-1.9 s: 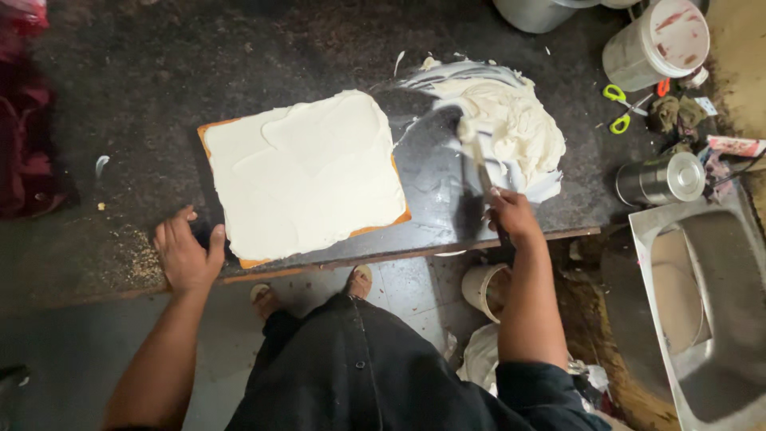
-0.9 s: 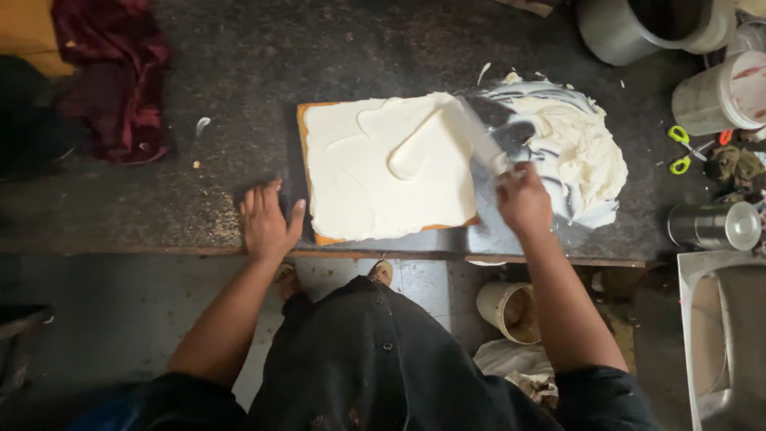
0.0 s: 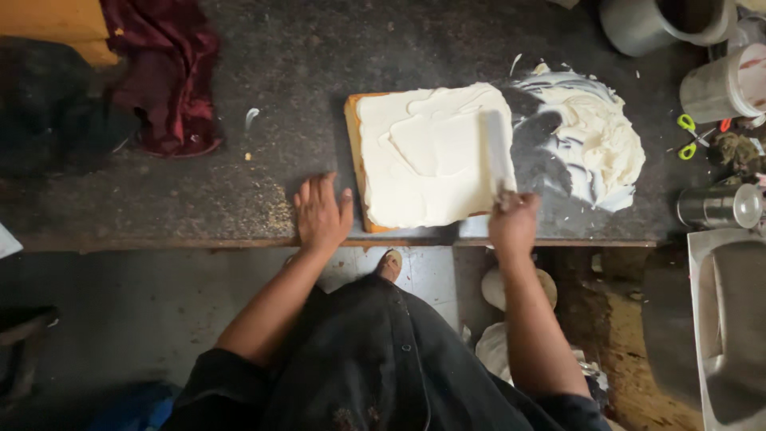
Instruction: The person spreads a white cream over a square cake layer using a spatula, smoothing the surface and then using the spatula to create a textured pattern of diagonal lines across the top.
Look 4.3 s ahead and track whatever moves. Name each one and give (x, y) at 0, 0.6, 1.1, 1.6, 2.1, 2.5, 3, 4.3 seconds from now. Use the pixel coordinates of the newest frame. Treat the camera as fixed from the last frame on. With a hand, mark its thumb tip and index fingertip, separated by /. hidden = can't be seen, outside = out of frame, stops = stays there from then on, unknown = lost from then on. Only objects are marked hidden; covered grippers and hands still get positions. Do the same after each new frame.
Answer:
long metal icing spatula with black handle: (500, 168) (396, 155) (405, 170) (464, 158) (401, 147) (384, 146) (401, 158) (468, 139)
right hand: (494, 205)/(498, 197) (407, 191)/(407, 186) (420, 207)/(423, 202) (462, 195)/(464, 191) (402, 183)/(403, 180) (386, 183)/(387, 176) (399, 200)/(402, 188) (466, 181)/(469, 168)

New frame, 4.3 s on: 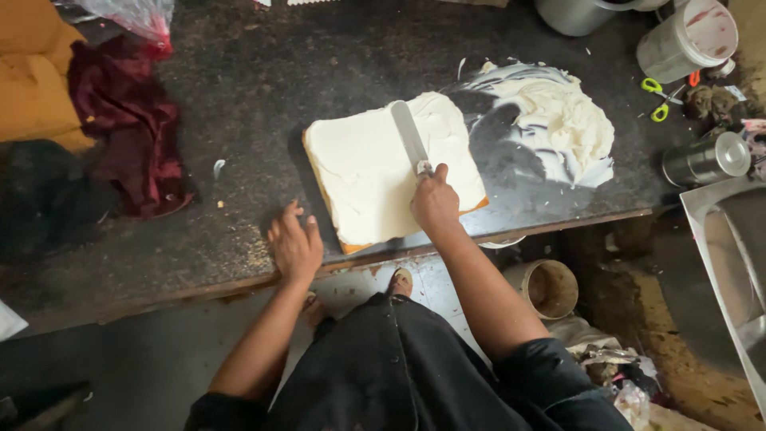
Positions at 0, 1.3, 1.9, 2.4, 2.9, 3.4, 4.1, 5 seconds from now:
long metal icing spatula with black handle: (416, 151) (451, 159) (474, 146) (471, 192) (385, 217) (354, 232) (351, 227) (521, 169)
left hand: (312, 219)/(294, 201) (293, 217)/(273, 209) (295, 219)/(275, 211) (304, 216)/(284, 205) (308, 214)/(289, 197) (306, 220)/(289, 197) (308, 219)/(291, 197) (309, 209)/(295, 195)
right hand: (424, 191)/(425, 178) (485, 170)/(480, 166) (498, 168)/(498, 165) (484, 220)/(486, 215) (398, 253)/(403, 249) (365, 275)/(366, 260) (359, 271)/(360, 260) (506, 200)/(518, 189)

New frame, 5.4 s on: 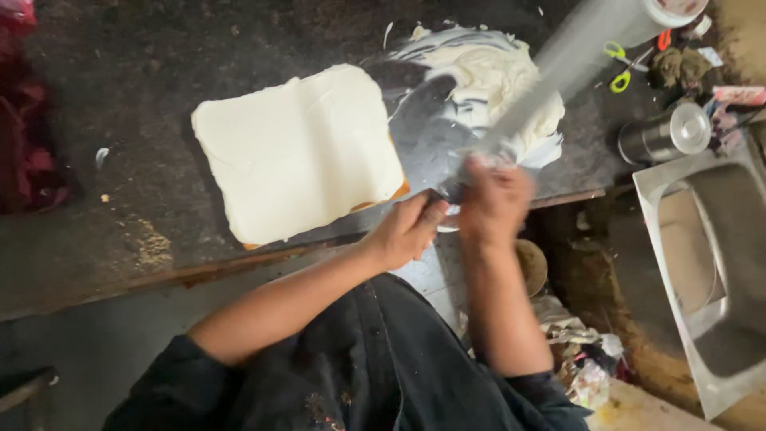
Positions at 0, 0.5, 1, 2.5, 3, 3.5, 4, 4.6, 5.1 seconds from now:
long metal icing spatula with black handle: (512, 122) (459, 146) (445, 108) (242, 105) (245, 119) (274, 108) (262, 158) (310, 138) (253, 204)
left hand: (442, 204)/(442, 210) (421, 210)/(418, 222) (330, 244)/(337, 248) (194, 204)/(171, 182) (196, 203)/(172, 181) (195, 204)/(170, 181) (198, 202)/(173, 181) (197, 202)/(172, 180) (193, 198)/(175, 177)
right hand: (480, 164)/(489, 169) (532, 163)/(544, 146) (434, 144)/(436, 131) (263, 133)/(271, 125) (266, 139)/(271, 132) (281, 145)/(284, 142) (299, 176)/(303, 172) (311, 187)/(324, 177) (301, 214)/(301, 211)

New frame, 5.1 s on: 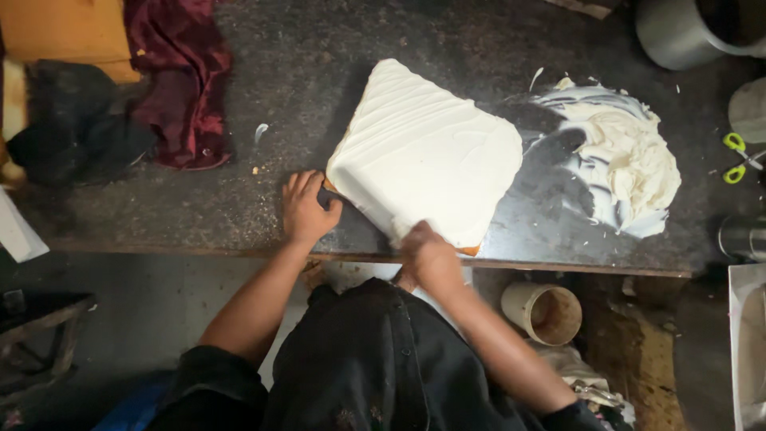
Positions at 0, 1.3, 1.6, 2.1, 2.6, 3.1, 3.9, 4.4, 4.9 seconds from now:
long metal icing spatula with black handle: (383, 217) (407, 230) (530, 187) (498, 208) (465, 226) (438, 248) (449, 257) (490, 256) (482, 270)
left hand: (334, 199)/(324, 176) (320, 192)/(321, 174) (318, 195)/(320, 176) (318, 195)/(320, 175) (321, 194)/(322, 173) (321, 192)/(323, 171) (323, 189)/(324, 168) stops
right hand: (429, 239)/(427, 235) (442, 261)/(442, 256) (525, 217)/(529, 214) (501, 247)/(503, 243) (476, 266)/(475, 261) (471, 278)/(476, 275) (475, 292)/(482, 285) (493, 295)/(496, 297) (489, 309)/(493, 307)

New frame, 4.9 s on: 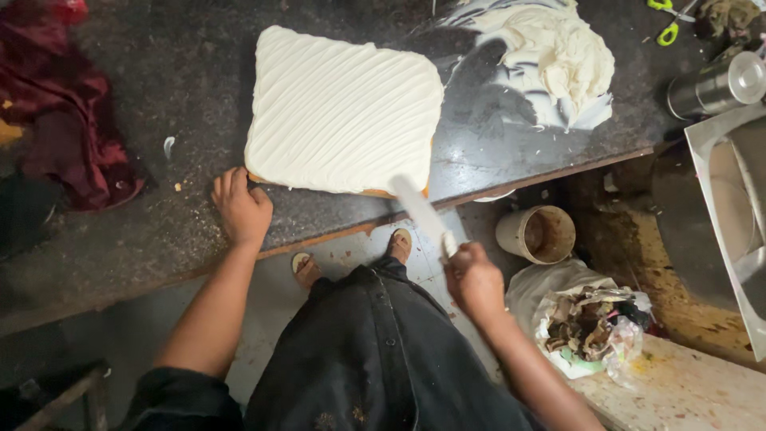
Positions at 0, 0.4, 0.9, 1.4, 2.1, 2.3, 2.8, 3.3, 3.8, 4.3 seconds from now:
long metal icing spatula with black handle: (434, 226) (456, 234) (524, 178) (556, 143) (449, 130) (422, 114) (302, 159) (399, 194) (563, 125) (553, 89)
left hand: (253, 191)/(247, 172) (254, 191)/(246, 171) (255, 193)/(247, 174) (488, 225)/(476, 203) (452, 221)/(439, 207) (440, 202)/(419, 183) (361, 251)/(339, 235) (358, 250)/(342, 236) (425, 249)/(412, 235) (453, 184)/(426, 164)
right hand: (452, 262)/(455, 259) (467, 275)/(472, 270) (510, 207)/(515, 209) (531, 165)/(530, 163) (536, 115)/(538, 93) (433, 176)/(422, 152) (334, 162)/(331, 161) (436, 201)/(433, 197) (581, 184)/(591, 172) (529, 116)/(532, 109)

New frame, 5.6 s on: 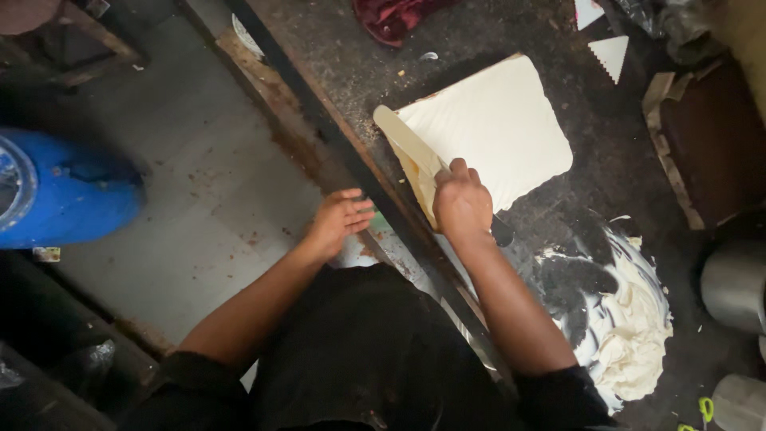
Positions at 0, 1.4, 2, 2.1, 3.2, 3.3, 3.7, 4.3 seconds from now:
long metal icing spatula with black handle: (429, 163) (588, 171) (530, 228) (538, 228) (442, 238) (457, 257) (518, 317) (567, 144)
square cake layer topped with white cream: (482, 138) (448, 141) (444, 129) (441, 135) (441, 135) (441, 135) (441, 135) (414, 127)
left hand: (352, 204)/(358, 192) (428, 237)/(378, 189) (357, 151)/(342, 105) (352, 124)/(340, 84) (319, 240)/(300, 207) (323, 239)/(305, 207) (337, 209)/(331, 187) (322, 144)/(329, 149)
right hand: (444, 189)/(443, 185) (552, 186)/(563, 178) (511, 247)/(516, 238) (517, 250)/(524, 241) (458, 259)/(466, 250) (474, 280)/(482, 273) (506, 351)/(512, 350) (549, 158)/(539, 158)

